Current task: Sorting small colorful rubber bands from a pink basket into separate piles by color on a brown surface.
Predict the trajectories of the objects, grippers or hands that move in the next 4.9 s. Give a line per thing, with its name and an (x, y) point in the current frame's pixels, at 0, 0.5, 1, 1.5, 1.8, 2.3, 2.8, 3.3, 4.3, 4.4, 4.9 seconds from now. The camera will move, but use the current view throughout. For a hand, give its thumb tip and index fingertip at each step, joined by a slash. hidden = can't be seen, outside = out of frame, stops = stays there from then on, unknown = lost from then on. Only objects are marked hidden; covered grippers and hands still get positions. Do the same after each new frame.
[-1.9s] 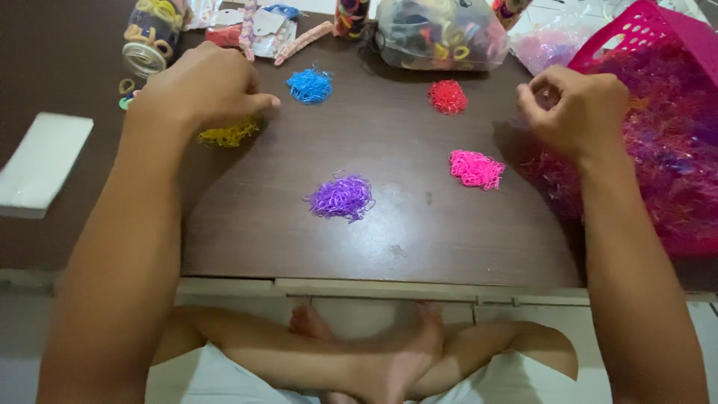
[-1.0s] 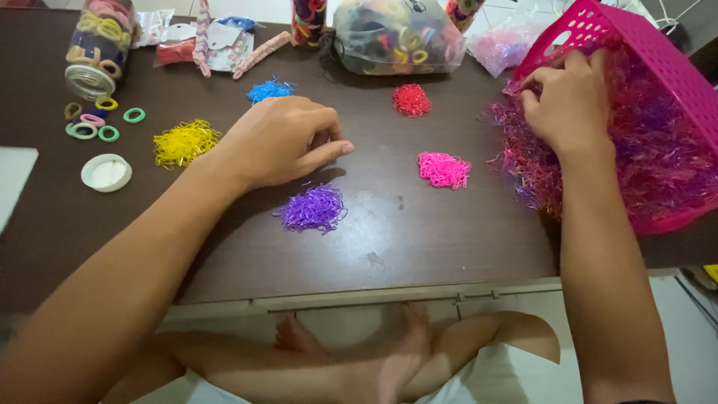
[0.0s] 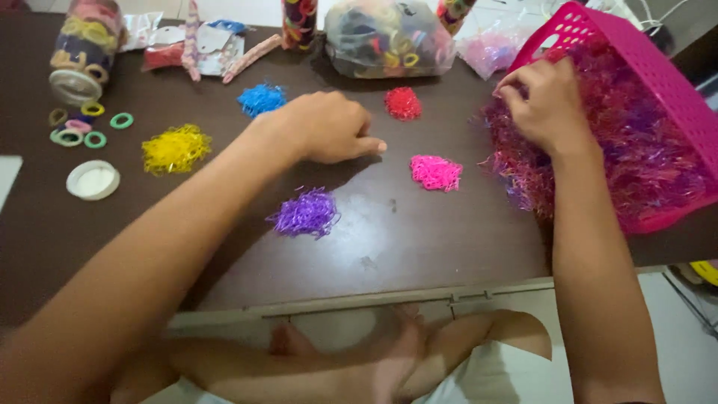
small blue rubber band: hidden (473, 108) (429, 111) (411, 110) (283, 43) hidden hidden hidden hidden hidden hidden
small pink rubber band: hidden hidden hidden hidden hidden (484, 91) (431, 129) (408, 144) hidden hidden hidden
left hand: (383, 145)/(350, 144) (381, 148)/(351, 140) (394, 139)/(383, 121) (384, 119)/(381, 118) (252, 65)/(259, 66) (268, 71)/(278, 75) (385, 127)/(381, 124) (404, 135)/(388, 134) (399, 131)/(387, 126) (398, 130)/(388, 125) (394, 131)/(382, 130)
right hand: (504, 86)/(504, 89) (474, 109)/(476, 106) (434, 113)/(434, 106) (423, 116)/(424, 107) (505, 74)/(504, 72) (488, 94)/(484, 91) (434, 132)/(434, 128) (411, 152)/(409, 148) (513, 83)/(514, 82) (516, 87)/(518, 81) (492, 125)/(498, 112)

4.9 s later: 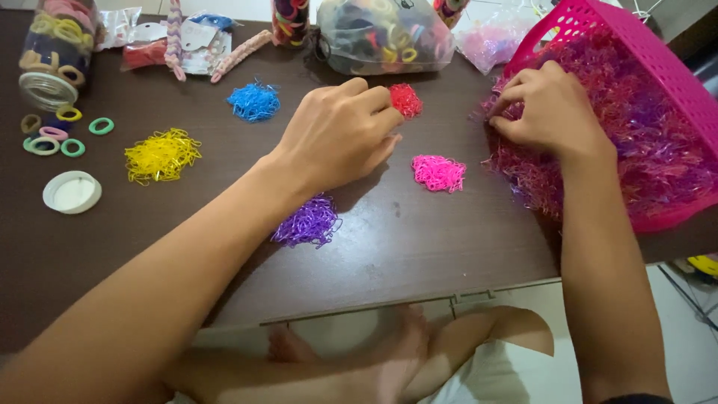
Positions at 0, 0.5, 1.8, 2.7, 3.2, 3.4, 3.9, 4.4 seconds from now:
small blue rubber band: (489, 118) (440, 116) (273, 62) hidden hidden hidden hidden hidden
small red rubber band: hidden hidden hidden hidden hidden (462, 110) (449, 119) (431, 75)
left hand: (393, 133)/(380, 132) (404, 139)/(407, 113) (245, 70)/(268, 68) (268, 73)/(270, 69) (274, 74)/(273, 70) (274, 77)/(276, 71) (280, 80)/(281, 75) (293, 85)/(290, 79)
right hand: (491, 123)/(497, 109) (450, 120)/(444, 117) (510, 92)/(507, 86) (484, 102)/(488, 99) (486, 95)/(482, 93) (475, 106)/(464, 103) (453, 119)/(462, 112) (443, 75)/(435, 72)

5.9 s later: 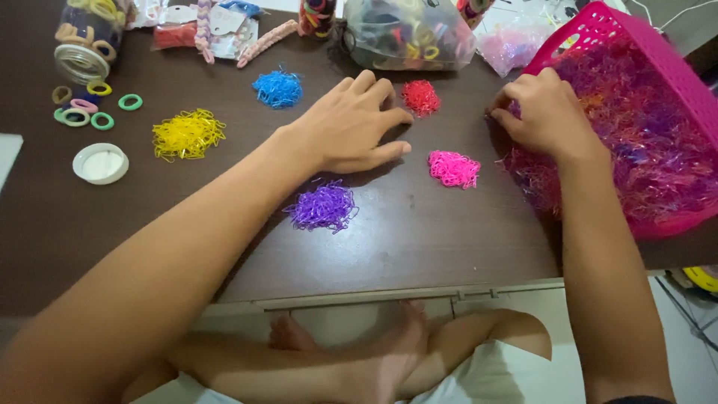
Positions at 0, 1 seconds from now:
right hand: (494, 113)/(499, 111) (527, 100)/(520, 95)

